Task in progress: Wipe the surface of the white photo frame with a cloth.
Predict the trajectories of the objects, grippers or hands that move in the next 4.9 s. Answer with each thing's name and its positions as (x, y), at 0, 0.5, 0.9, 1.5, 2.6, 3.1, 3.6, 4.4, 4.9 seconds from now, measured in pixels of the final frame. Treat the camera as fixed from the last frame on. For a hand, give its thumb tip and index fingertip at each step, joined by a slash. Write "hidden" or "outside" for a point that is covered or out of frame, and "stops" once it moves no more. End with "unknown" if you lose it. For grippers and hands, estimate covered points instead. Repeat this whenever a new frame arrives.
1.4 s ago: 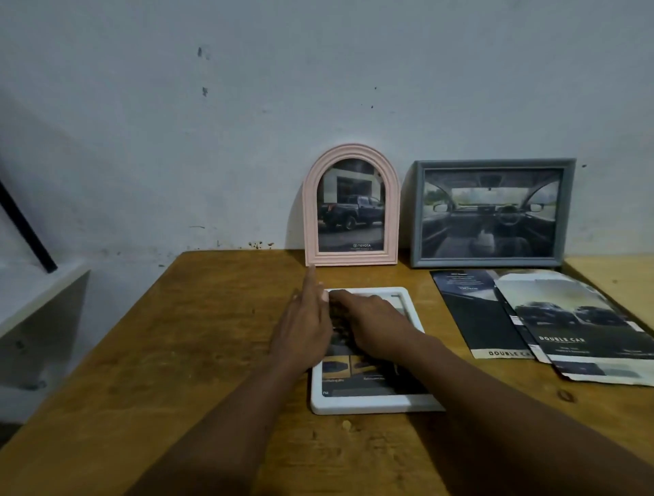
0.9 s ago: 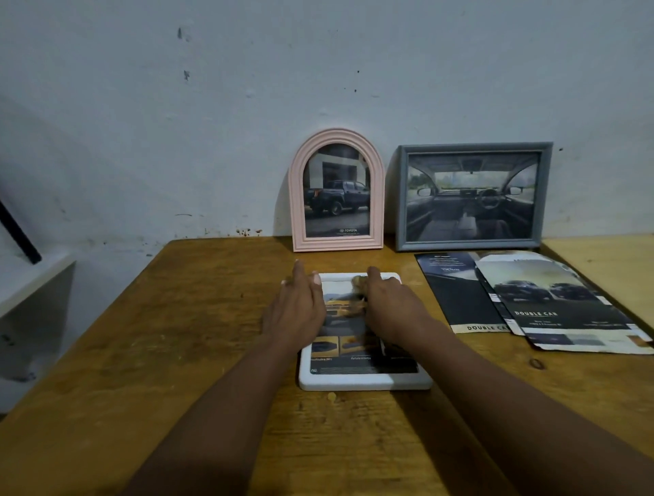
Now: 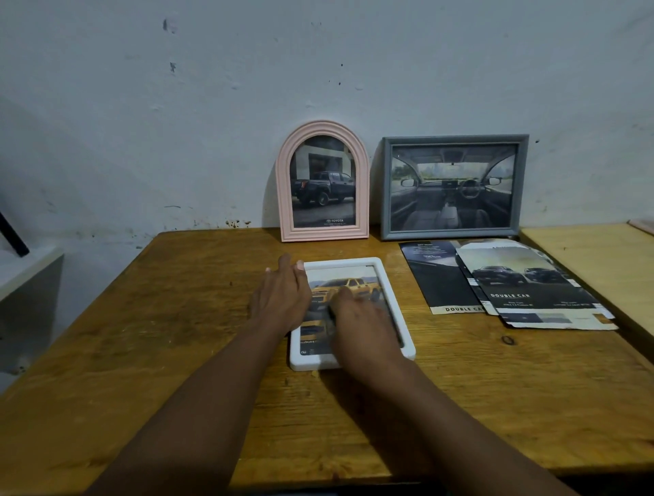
tan cloth: (332, 302) (359, 318) (310, 341) (365, 327) (386, 327) (320, 368) (345, 369) (309, 301) (314, 285)
left hand: (301, 260)/(297, 263) (300, 261)/(295, 261) (300, 261)/(294, 260) (305, 265)/(297, 260) (308, 266)/(299, 265) (302, 260)/(294, 251) (366, 370)/(358, 315) (313, 299)/(300, 275) (315, 245)/(299, 237)
right hand: (332, 320)/(335, 298) (355, 344)/(356, 307) (324, 349)/(300, 312) (386, 316)/(368, 302) (396, 355)/(376, 321) (329, 311)/(315, 294) (364, 284)/(375, 266) (359, 291)/(368, 269) (350, 292)/(363, 270)

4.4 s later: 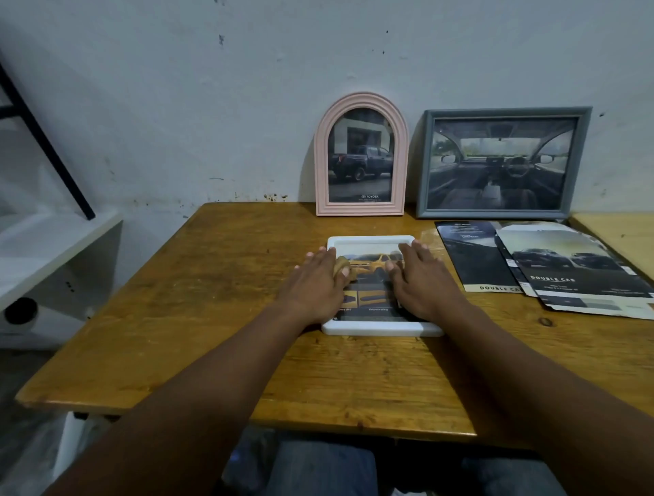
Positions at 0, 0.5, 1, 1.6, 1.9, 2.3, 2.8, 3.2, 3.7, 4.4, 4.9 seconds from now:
white photo frame: (376, 283) (378, 285) (378, 285) (379, 284) (381, 285) (381, 285) (382, 281) (382, 281) (378, 282) (261, 163) (249, 157)
tan cloth: (341, 269) (347, 255) (351, 242) (365, 236) (371, 234) (432, 234) (496, 321) (495, 328) (495, 328) hidden hidden
left hand: (345, 268)/(333, 246) (349, 218)/(334, 211) (340, 217)/(331, 204) (335, 233)/(319, 218) (336, 234)/(320, 220) (343, 236)/(325, 226) (358, 246)/(334, 235) (356, 264)/(336, 250) (355, 260)/(342, 246) (256, 184)/(224, 152) (238, 158)/(223, 151)
right hand: (391, 263)/(401, 244) (382, 264)/(396, 245) (364, 245)/(359, 219) (348, 243)/(334, 224) (386, 244)/(372, 225) (436, 239)/(436, 229) (510, 312)/(485, 291) (445, 273)/(451, 247) (403, 264)/(418, 262) (286, 192)/(296, 154) (269, 179)/(275, 150)

